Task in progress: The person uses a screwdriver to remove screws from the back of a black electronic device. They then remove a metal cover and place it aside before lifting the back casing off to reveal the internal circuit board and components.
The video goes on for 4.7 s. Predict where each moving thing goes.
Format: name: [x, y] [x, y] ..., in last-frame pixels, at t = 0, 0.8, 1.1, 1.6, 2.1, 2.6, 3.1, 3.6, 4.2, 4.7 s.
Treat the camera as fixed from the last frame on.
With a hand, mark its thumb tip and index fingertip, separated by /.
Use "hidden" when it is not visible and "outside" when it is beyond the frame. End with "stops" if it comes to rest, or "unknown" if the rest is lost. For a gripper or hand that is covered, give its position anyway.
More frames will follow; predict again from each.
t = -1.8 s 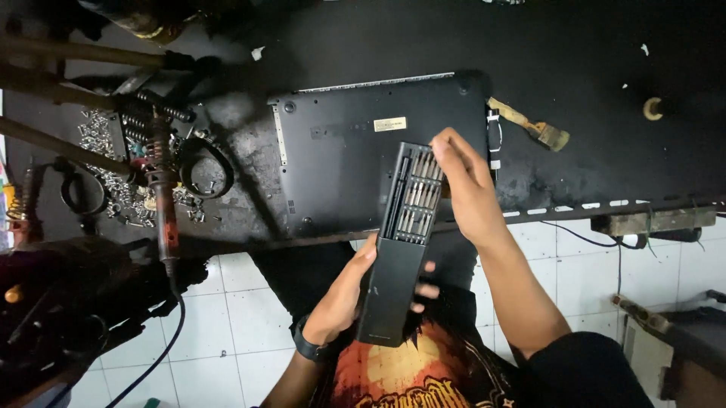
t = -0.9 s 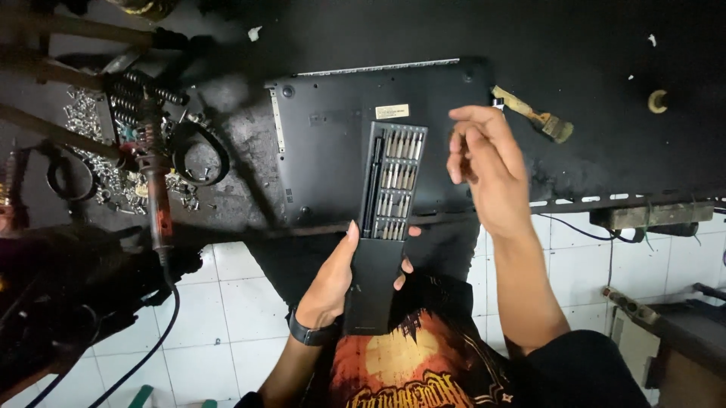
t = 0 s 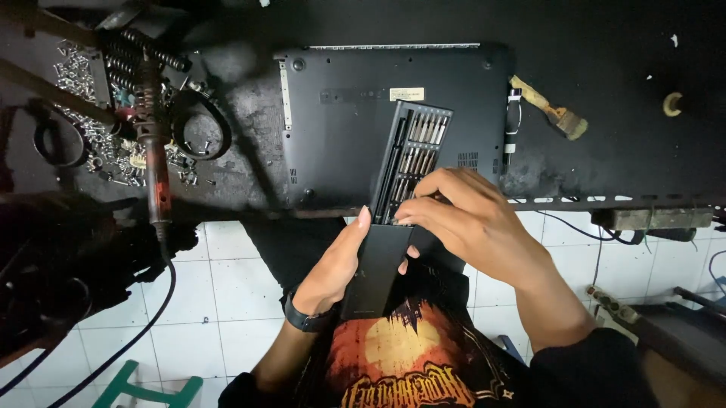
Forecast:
dark grey screwdriver bit case: [396, 213] [400, 216] [404, 221] [368, 265] [335, 247] [296, 163] [251, 124] stops
left hand: [376, 216]/[411, 227] [372, 213]/[422, 243] [376, 214]/[425, 244] [327, 199]/[375, 168] [265, 198]/[327, 184] [249, 255]/[263, 242] [267, 249]/[250, 240] [268, 245]/[252, 240] stops
right hand: [407, 212]/[405, 213] [452, 161]/[463, 149] [466, 140]/[453, 105] [400, 207]/[379, 190] [381, 223]/[370, 214] [305, 192]/[316, 182] [246, 151]/[267, 134] [257, 155]/[272, 131] [515, 108]/[520, 98] [527, 119]/[556, 82]

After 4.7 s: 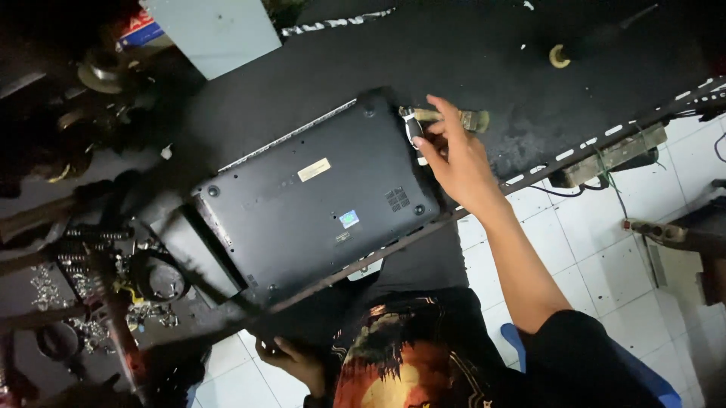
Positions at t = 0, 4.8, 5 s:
black and white screwdriver: [414, 134] [387, 89] [383, 84]
right hand: [420, 142]/[427, 101] [367, 104]/[385, 72] [358, 100]/[386, 68]

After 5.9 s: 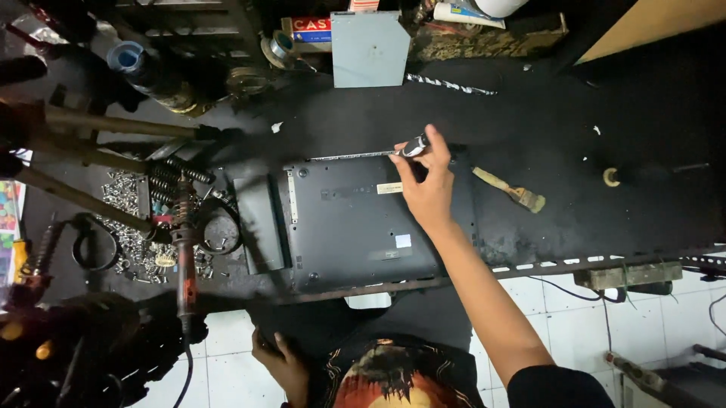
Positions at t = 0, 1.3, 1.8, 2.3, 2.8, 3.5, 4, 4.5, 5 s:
black and white screwdriver: [413, 148] [404, 157] [397, 165] [352, 141] [329, 149] [321, 153] [324, 156] [327, 155] [327, 142]
right hand: [396, 158]/[429, 129] [388, 160]/[411, 140] [390, 168]/[393, 150] [334, 153]/[361, 111] [318, 159]/[331, 127] [313, 165]/[315, 139] [309, 173]/[318, 137] [324, 164]/[324, 135] [317, 153]/[338, 113]

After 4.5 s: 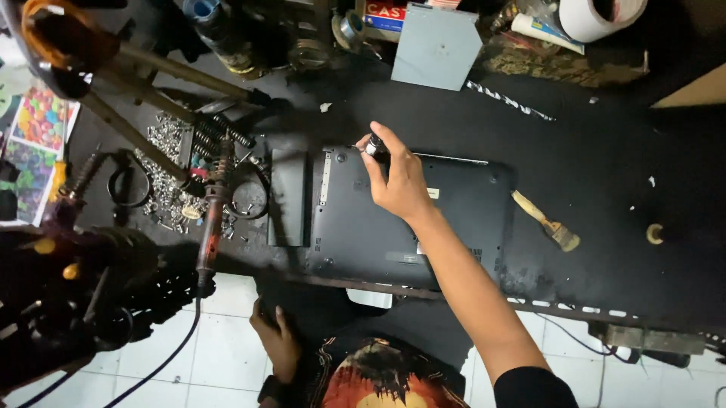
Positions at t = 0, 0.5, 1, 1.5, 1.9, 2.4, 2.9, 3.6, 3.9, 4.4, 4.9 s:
black and white screwdriver: [373, 147] [378, 135] [334, 137] [333, 142] [335, 142] [333, 140] [334, 142] [333, 188] [315, 216] [312, 223] [316, 215]
right hand: [367, 155]/[376, 127] [365, 144]/[397, 108] [323, 146]/[337, 116] [331, 150]/[332, 125] [327, 149]/[334, 124] [326, 148]/[331, 123] [325, 151]/[332, 124] [324, 206]/[336, 171] [305, 218]/[310, 211] [311, 221]/[301, 221] [317, 221]/[299, 221]

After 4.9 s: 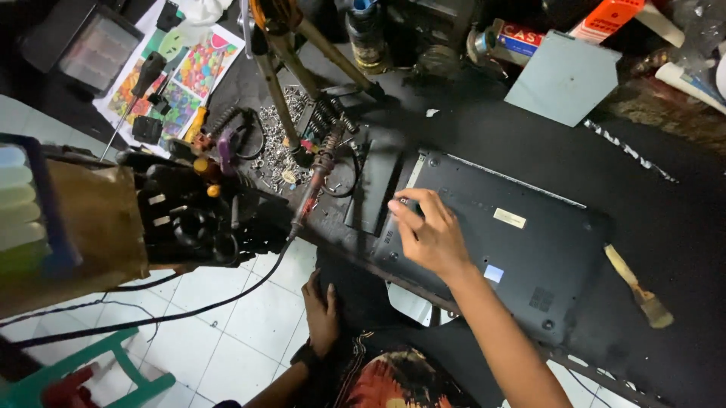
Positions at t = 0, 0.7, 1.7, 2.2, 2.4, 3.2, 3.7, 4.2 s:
black and white screwdriver: [405, 205] [409, 206] [412, 206] [421, 246] [403, 251] [386, 266] [389, 266] [477, 294]
right hand: [401, 212]/[392, 205] [408, 213]/[395, 204] [393, 208]/[400, 202] [407, 250]/[442, 227] [392, 257]/[420, 234] [390, 268]/[368, 264] [391, 271]/[372, 259] [456, 289]/[517, 295]

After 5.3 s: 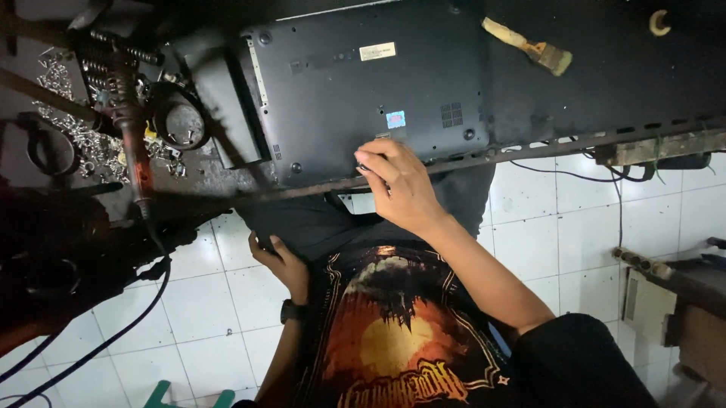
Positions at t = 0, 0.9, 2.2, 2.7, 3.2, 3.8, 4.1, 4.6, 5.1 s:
black and white screwdriver: [364, 168] [399, 145] [390, 100] [482, 129] [467, 135] [462, 146] [509, 147] [536, 135] [520, 128]
right hand: [359, 165]/[354, 152] [379, 149]/[391, 127] [382, 114]/[394, 79] [466, 139]/[520, 108] [452, 143]/[493, 113] [447, 148]/[477, 129] [476, 142]/[547, 136] [514, 140]/[577, 125] [494, 132]/[551, 106]

